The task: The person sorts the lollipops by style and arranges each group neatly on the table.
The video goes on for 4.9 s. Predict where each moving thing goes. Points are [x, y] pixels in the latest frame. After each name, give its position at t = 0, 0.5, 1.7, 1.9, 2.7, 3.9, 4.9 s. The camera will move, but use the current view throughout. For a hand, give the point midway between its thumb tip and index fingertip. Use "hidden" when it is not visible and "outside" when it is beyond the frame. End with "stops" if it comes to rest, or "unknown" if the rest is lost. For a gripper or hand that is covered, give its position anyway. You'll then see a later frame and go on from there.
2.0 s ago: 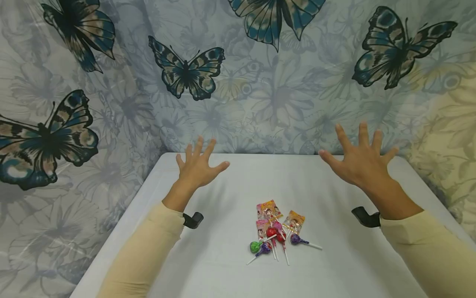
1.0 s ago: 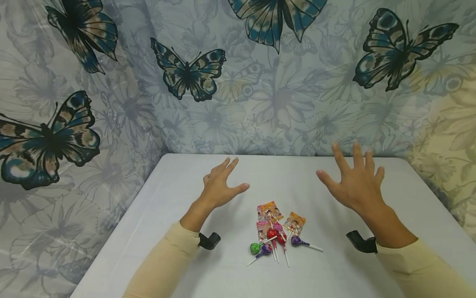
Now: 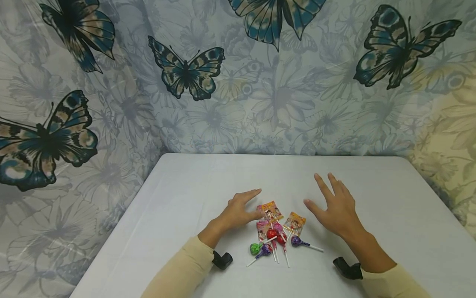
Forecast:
flat lollipop in orange wrapper: [271, 211] [271, 211] [273, 211] [273, 211] [274, 210] [271, 208] [264, 203]
left hand: [269, 202] [275, 208] [278, 212] [279, 213] [279, 213] [276, 210] [270, 205]
right hand: [318, 188] [311, 199] [302, 223] stops

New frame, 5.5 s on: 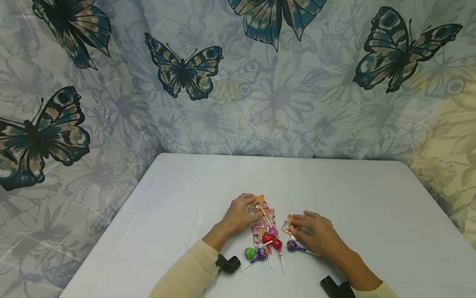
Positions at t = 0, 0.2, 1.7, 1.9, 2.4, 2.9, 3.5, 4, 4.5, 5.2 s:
flat lollipop in orange wrapper: [259, 205] [257, 205] [253, 200] [252, 197] [247, 189] [242, 182] [240, 177] stops
left hand: [265, 206] [265, 206] [260, 199] [258, 196] [252, 188] [246, 180] [244, 176] stops

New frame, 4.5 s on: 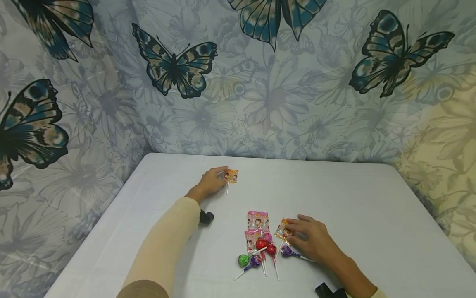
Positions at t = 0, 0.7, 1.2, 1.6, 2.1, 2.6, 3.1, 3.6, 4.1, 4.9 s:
flat lollipop in orange wrapper: [284, 230] [284, 230] [285, 229] [285, 230] [287, 227] [288, 227] [290, 227] [290, 228] [290, 223] [283, 200]
right hand: [292, 234] [292, 234] [292, 230] [291, 234] [294, 230] [296, 229] [297, 233] [296, 231] [297, 227] [289, 204]

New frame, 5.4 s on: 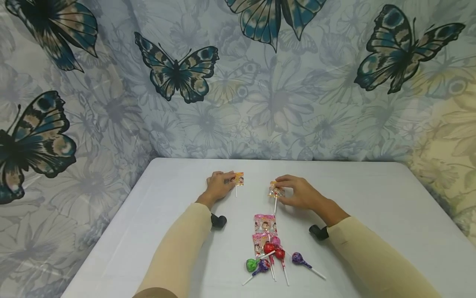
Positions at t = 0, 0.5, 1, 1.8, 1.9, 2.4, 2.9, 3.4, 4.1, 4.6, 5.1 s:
flat lollipop in orange wrapper: [277, 190] [266, 184] [261, 182] [258, 180] stops
right hand: [283, 193] [272, 185] [267, 182] [265, 182] [265, 182] [264, 180] [264, 178] [269, 181] [274, 200] [277, 214] [278, 222]

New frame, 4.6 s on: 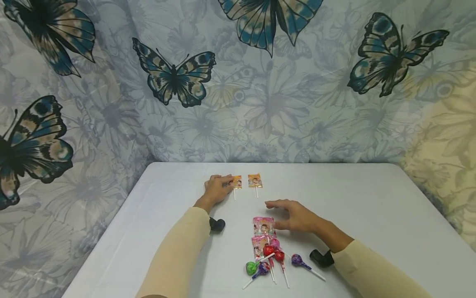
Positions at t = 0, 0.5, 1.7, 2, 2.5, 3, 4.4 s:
right hand: [275, 215] [276, 224] [274, 230] stops

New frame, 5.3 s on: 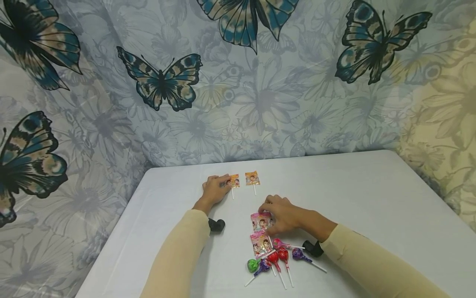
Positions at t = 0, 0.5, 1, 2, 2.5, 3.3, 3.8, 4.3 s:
flat lollipop in pink wrapper: [262, 222] [264, 220] [265, 218] [268, 211] [269, 207] [280, 191] [278, 182] [275, 176]
right hand: [268, 224] [269, 223] [270, 221] [274, 213] [276, 208] [289, 191] [286, 181] [283, 175]

